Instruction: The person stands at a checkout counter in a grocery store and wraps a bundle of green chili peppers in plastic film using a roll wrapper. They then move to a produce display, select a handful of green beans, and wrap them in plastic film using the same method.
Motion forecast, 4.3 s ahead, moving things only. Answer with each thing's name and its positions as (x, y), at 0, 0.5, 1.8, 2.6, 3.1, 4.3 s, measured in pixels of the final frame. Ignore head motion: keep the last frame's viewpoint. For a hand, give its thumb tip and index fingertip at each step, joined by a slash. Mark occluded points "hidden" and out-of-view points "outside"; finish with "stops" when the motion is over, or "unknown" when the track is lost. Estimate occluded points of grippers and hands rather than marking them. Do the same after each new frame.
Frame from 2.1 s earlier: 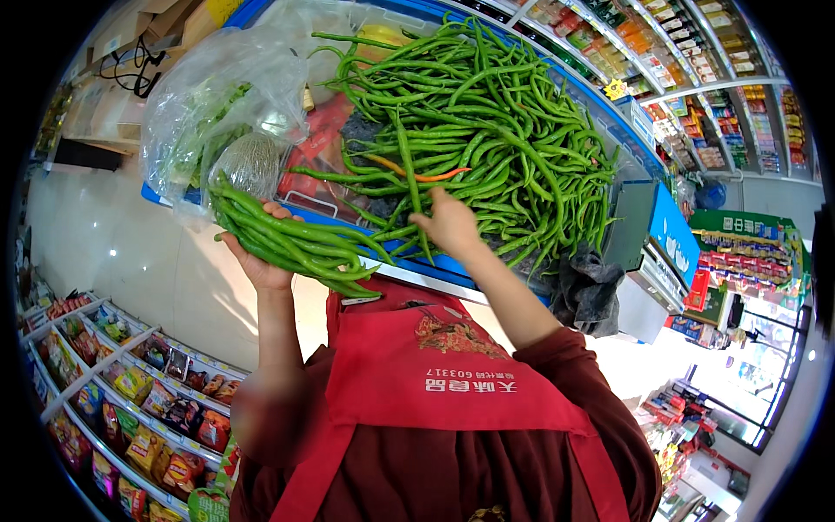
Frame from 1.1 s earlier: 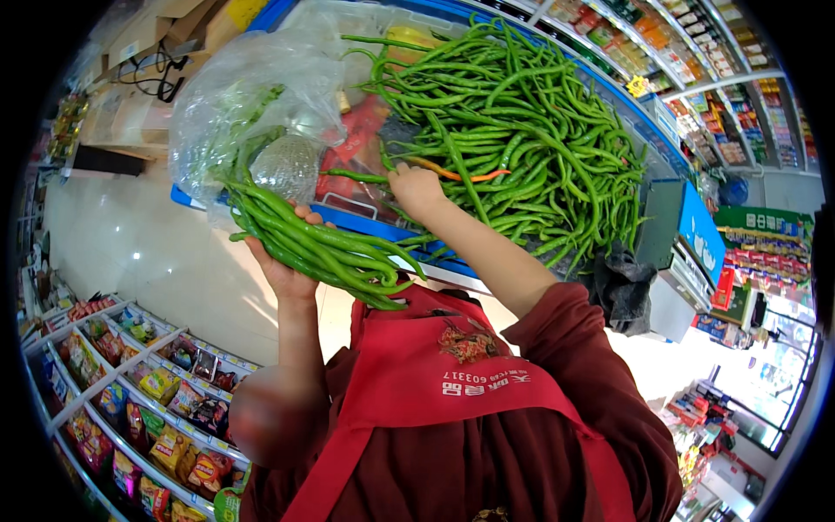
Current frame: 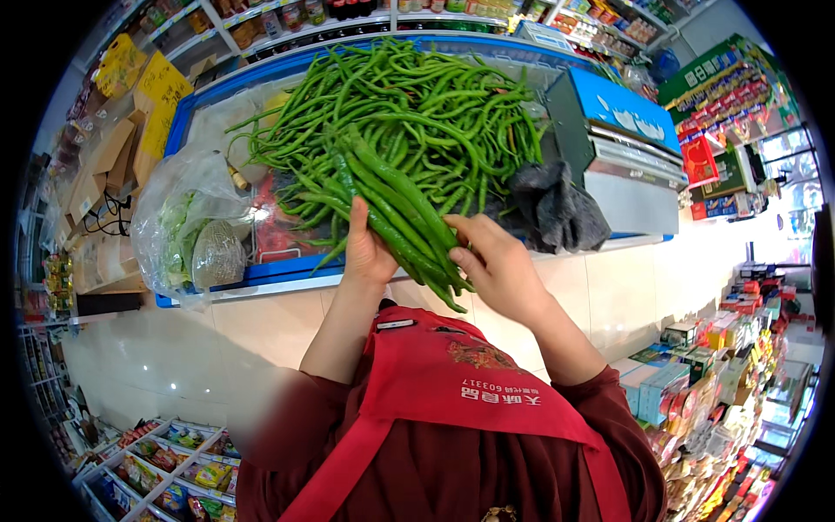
bundle of green chili peppers: (398, 215) (571, 255) (600, 152) (547, 301) (569, 242) (547, 207)
dark gray cloth: (558, 209) (558, 209) (558, 209) (517, 231) (623, 180) (618, 172)
left hand: (348, 198)/(392, 180) (553, 238)/(569, 237) (591, 150)/(587, 144) (531, 358)/(520, 311) (567, 254)/(547, 220) (543, 206)/(541, 187)
right hand: (458, 253)/(453, 224) (586, 318)/(598, 292) (621, 188)/(625, 141) (535, 234)/(528, 230) (606, 119)/(603, 119) (604, 219)/(601, 217)

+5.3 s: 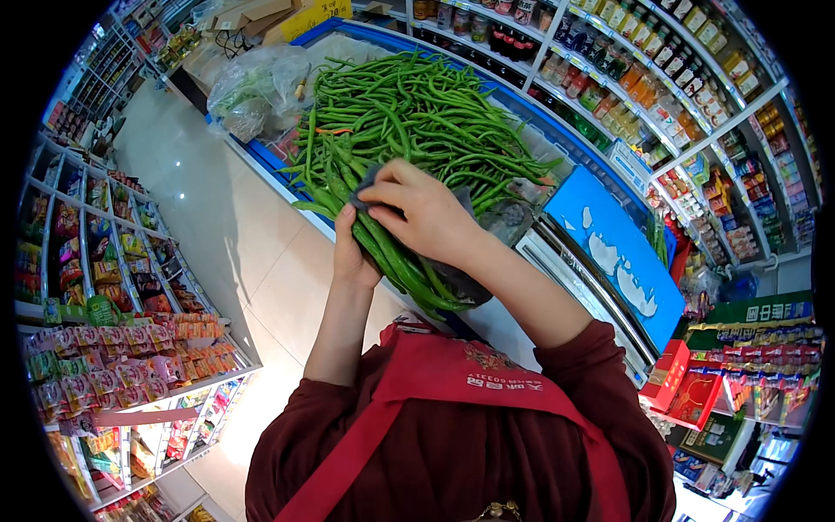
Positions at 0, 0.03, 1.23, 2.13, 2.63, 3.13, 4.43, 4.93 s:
bundle of green chili peppers: (376, 235) (375, 235) (407, 202) (686, 249) (656, 247) (628, 247) (617, 268) (618, 269)
dark gray cloth: (437, 235) (437, 237) (487, 258) stops
left hand: (345, 204)/(376, 187) (344, 204)/(375, 189) (379, 175)/(414, 171) (677, 247)/(692, 250) (639, 226)/(666, 244) (614, 222)/(629, 229) (596, 268)/(617, 242) (593, 260)/(621, 249)
right hand: (380, 218)/(369, 202) (383, 222)/(372, 206) (414, 271)/(439, 178) (680, 287)/(702, 256) (662, 281)/(678, 251) (632, 279)/(643, 252) (619, 292)/(631, 257) (612, 288)/(633, 256)

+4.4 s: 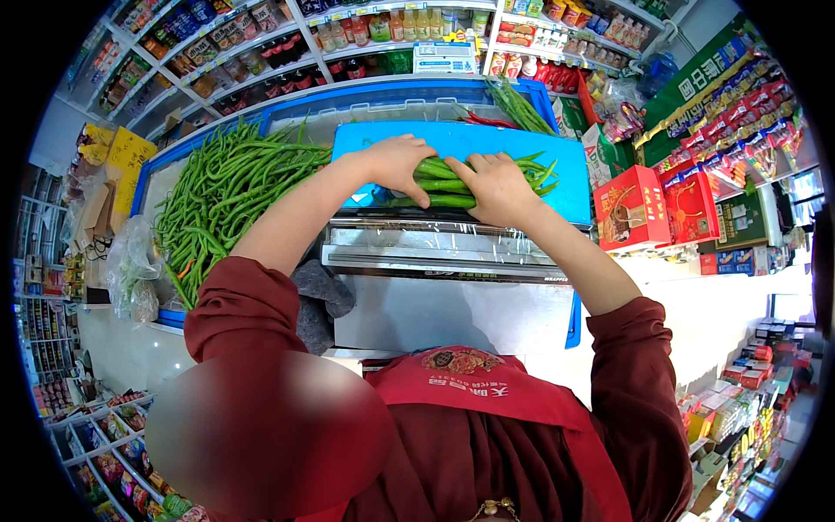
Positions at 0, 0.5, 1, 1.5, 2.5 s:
left hand: (424, 204)/(435, 155) (417, 198)/(443, 160) (415, 206)/(437, 169) (450, 182)/(443, 127) (352, 149)/(338, 125)

